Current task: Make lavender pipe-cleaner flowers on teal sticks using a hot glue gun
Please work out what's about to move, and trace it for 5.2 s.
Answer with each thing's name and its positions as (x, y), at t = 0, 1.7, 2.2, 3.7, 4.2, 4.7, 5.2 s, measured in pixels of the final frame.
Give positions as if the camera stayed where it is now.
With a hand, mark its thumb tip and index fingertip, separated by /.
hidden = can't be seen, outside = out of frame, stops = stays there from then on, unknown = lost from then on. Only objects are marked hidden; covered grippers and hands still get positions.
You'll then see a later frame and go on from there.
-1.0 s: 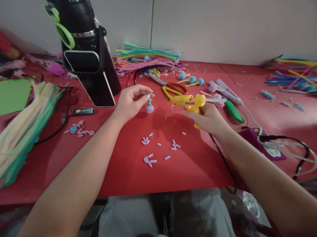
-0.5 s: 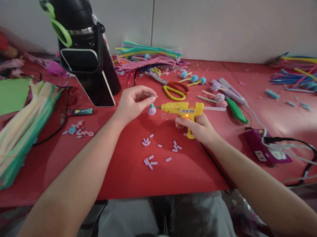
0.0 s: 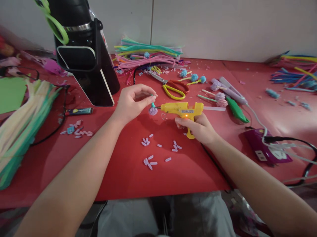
yellow hot glue gun: (184, 111) hidden (206, 110) stops
lavender flower on teal stick: (153, 109) (152, 106) (153, 105) (156, 113) (160, 116) (160, 119) (162, 120)
small lavender pipe-cleaner petal: (185, 134) (185, 134) (185, 134) (166, 116) (167, 113) (166, 116) (165, 120)
left hand: (124, 94)/(122, 91) (120, 90)/(116, 87) (121, 91)/(119, 88) (128, 97)/(127, 96) (132, 100)/(131, 99) (134, 102)/(134, 101) (136, 104)/(137, 102)

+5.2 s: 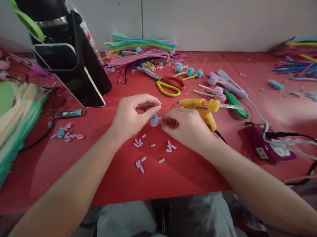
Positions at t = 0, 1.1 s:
lavender flower on teal stick: (155, 120) (154, 112)
left hand: (127, 103)/(128, 101) (126, 95)/(124, 96)
right hand: (135, 119)/(133, 121) (127, 108)/(132, 117)

